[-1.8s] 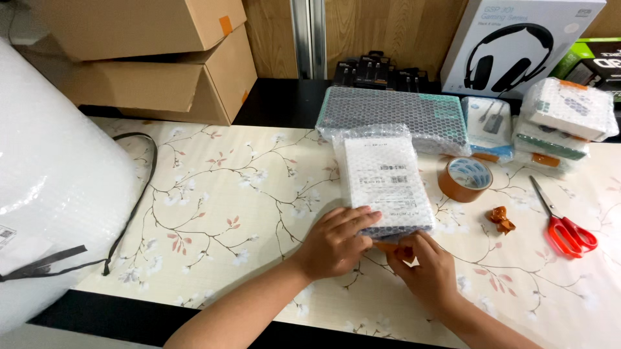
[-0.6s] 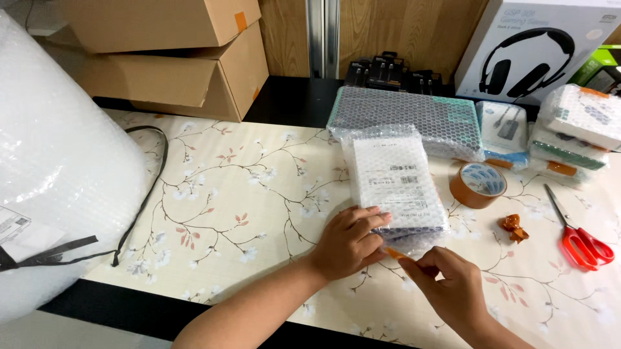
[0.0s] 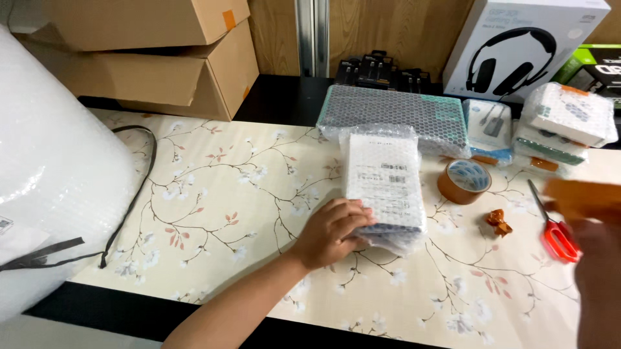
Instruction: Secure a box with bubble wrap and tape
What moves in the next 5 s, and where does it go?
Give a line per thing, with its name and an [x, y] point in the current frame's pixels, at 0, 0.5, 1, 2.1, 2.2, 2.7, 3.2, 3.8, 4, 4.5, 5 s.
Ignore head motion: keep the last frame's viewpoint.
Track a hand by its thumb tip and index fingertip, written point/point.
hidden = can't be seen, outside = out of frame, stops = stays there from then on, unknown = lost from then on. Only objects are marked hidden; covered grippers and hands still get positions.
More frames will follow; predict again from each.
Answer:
bubble-wrapped white and blue box: [382, 187] [370, 247] [439, 224] [443, 223] [444, 227] [447, 238] [454, 238] [459, 239] stops
strip of orange-brown tape: [582, 199] [419, 173] [505, 206] [479, 136] [459, 151] [439, 203] [449, 204] [451, 207] [451, 207] [452, 202] [459, 199]
left hand: [367, 241]/[370, 221] [338, 242]/[377, 190] [468, 225]/[436, 191] [428, 216]/[383, 131] [428, 229]/[378, 137] [436, 242]/[413, 175] [449, 241]/[433, 202] [453, 250]/[422, 206] [452, 250]/[431, 200] [456, 248]/[440, 194] [459, 243]/[430, 212]
right hand: [555, 183]/[586, 152] [410, 281]/[438, 180] [415, 268]/[508, 218] [500, 140]/[497, 127] [483, 147]/[469, 139] [433, 191]/[434, 195] [441, 190]/[446, 193] [447, 195]/[447, 202] [443, 195]/[449, 203] [450, 195]/[453, 192] [459, 199]/[480, 180]

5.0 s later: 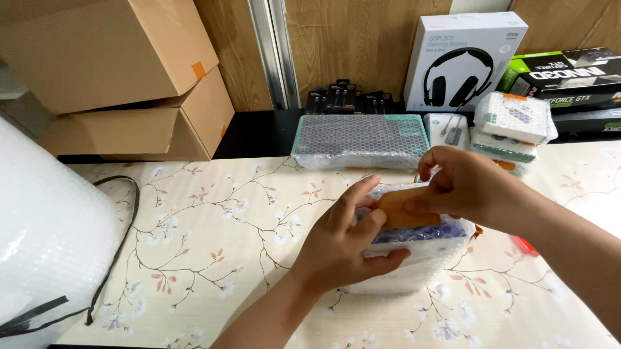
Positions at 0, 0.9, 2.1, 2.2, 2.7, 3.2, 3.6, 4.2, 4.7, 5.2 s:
bubble-wrapped white and blue box: [409, 242] [401, 243] [398, 241] [397, 242] [397, 244] [388, 228] [369, 229] [395, 233] [382, 211] [372, 208]
strip of orange-brown tape: [406, 208] [396, 214] [389, 221] [386, 221] [382, 222] [371, 189] hidden hidden hidden hidden
left hand: [408, 249]/[379, 224] [396, 262]/[387, 200] [388, 264]/[388, 228] [387, 264]/[387, 230] [389, 263]/[390, 231] [375, 237]/[350, 172] [304, 186]/[327, 198] [340, 233]/[339, 190] [366, 199]/[359, 182] [354, 187]/[355, 186]
right hand: [408, 208]/[425, 189] [431, 219]/[424, 196] [418, 260]/[410, 225] [417, 262]/[408, 226] [410, 268]/[403, 219] [440, 266]/[410, 193] [423, 263]/[410, 219] [427, 271]/[447, 211] [393, 171]/[393, 161] [418, 207]/[396, 197]

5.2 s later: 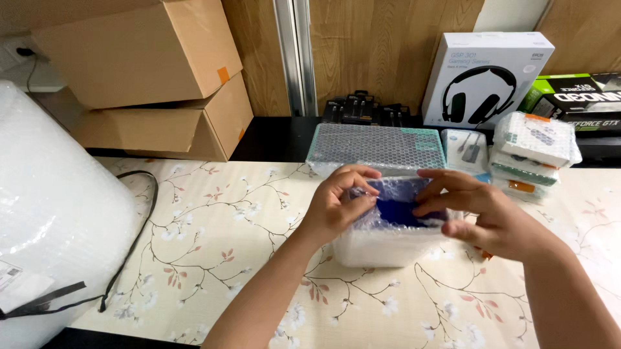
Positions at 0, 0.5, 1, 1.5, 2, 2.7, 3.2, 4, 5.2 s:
bubble-wrapped white and blue box: [390, 221] [407, 231] [406, 226] [404, 226] [406, 232] [411, 235] [411, 239] [402, 230] [369, 206]
left hand: [373, 199]/[374, 198] [373, 301]/[384, 216] [391, 235]/[391, 207] [388, 229]/[372, 195] [389, 230]/[374, 232] [393, 276]/[399, 227] [395, 253]/[396, 245] [368, 254]/[363, 251] [385, 208]/[367, 209]
right hand: [439, 223]/[416, 211] [484, 214]/[471, 195] [430, 261]/[431, 207] [432, 225]/[445, 179] [432, 226]/[425, 195] [446, 266]/[443, 255] [428, 235]/[433, 222] [427, 227]/[427, 186] [389, 173]/[391, 151]

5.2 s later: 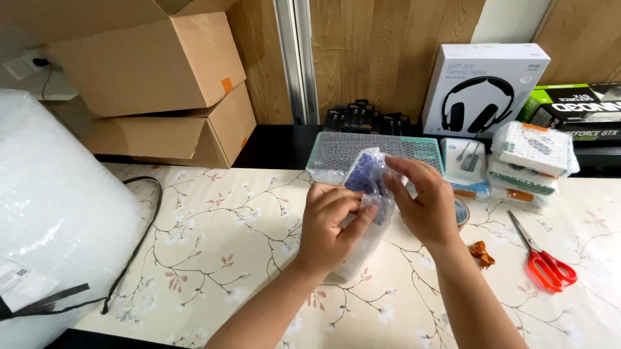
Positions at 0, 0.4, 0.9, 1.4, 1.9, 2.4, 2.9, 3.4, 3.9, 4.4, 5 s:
bubble-wrapped white and blue box: [367, 211] [372, 207] [372, 207] [367, 217] [375, 234] [383, 245] [382, 246] [385, 242] [392, 240] stops
left hand: [381, 213]/[365, 214] [372, 207]/[349, 165] [367, 196]/[360, 159] [331, 175]/[328, 142] [356, 176]/[370, 151] [385, 181]/[385, 162] [376, 197]/[392, 196] [358, 213]/[370, 195] [387, 231]/[384, 195] [416, 272]/[384, 226] [392, 248]/[384, 228]
right hand: [387, 180]/[389, 158] [381, 202]/[397, 170] [373, 179]/[391, 139] [395, 187]/[397, 144] [414, 199]/[411, 199] [393, 240]/[402, 235] [383, 235]/[396, 243] [415, 233]/[408, 218] [404, 242]/[408, 218] [410, 254]/[415, 191] [404, 254]/[400, 243]

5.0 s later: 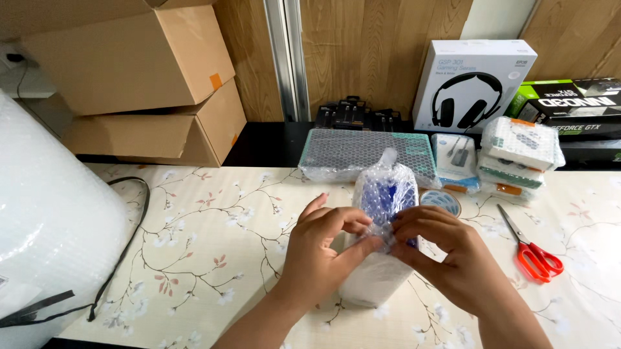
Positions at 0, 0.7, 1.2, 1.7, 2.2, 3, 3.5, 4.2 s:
bubble-wrapped white and blue box: [382, 235] [385, 223] [391, 220] [389, 224] [364, 218] [369, 229] [368, 227] [375, 226]
left hand: [382, 243]/[374, 223] [425, 266]/[381, 242] [400, 266]/[382, 228] [405, 263]/[379, 229] [351, 220]/[344, 214] [351, 221]/[361, 207] [348, 220]/[364, 213] [375, 224]/[365, 215]
right hand: [394, 249]/[391, 238] [403, 231]/[395, 229] [407, 192]/[418, 193] [405, 199]/[401, 184] [396, 202]/[405, 168] [403, 206]/[395, 183] [399, 212]/[403, 164] [392, 205]/[401, 179]

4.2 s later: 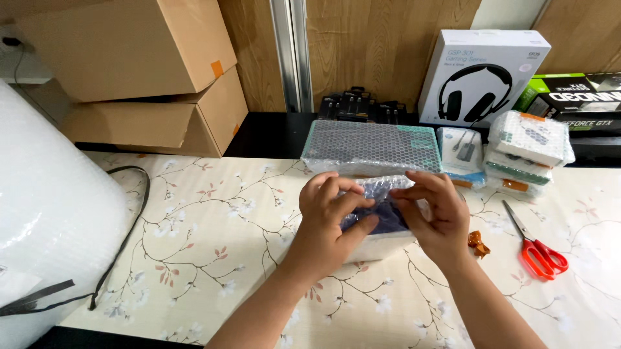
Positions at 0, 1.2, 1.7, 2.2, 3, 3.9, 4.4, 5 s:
bubble-wrapped white and blue box: [380, 219] [384, 216] [387, 218] [385, 219] [378, 217] [364, 217] stops
left hand: [380, 217]/[370, 208] [371, 221]/[395, 197] [371, 222]/[385, 207] [373, 218]/[384, 200] [377, 217]/[372, 211] [351, 208]/[318, 188] [325, 201]/[325, 162] [331, 193]/[326, 165]
right hand: [398, 198]/[408, 172] [399, 218]/[432, 194] [404, 209]/[401, 188] [402, 209]/[401, 204] [395, 198]/[385, 189] [392, 198]/[386, 193] [394, 197]/[386, 191] [402, 207]/[364, 205]

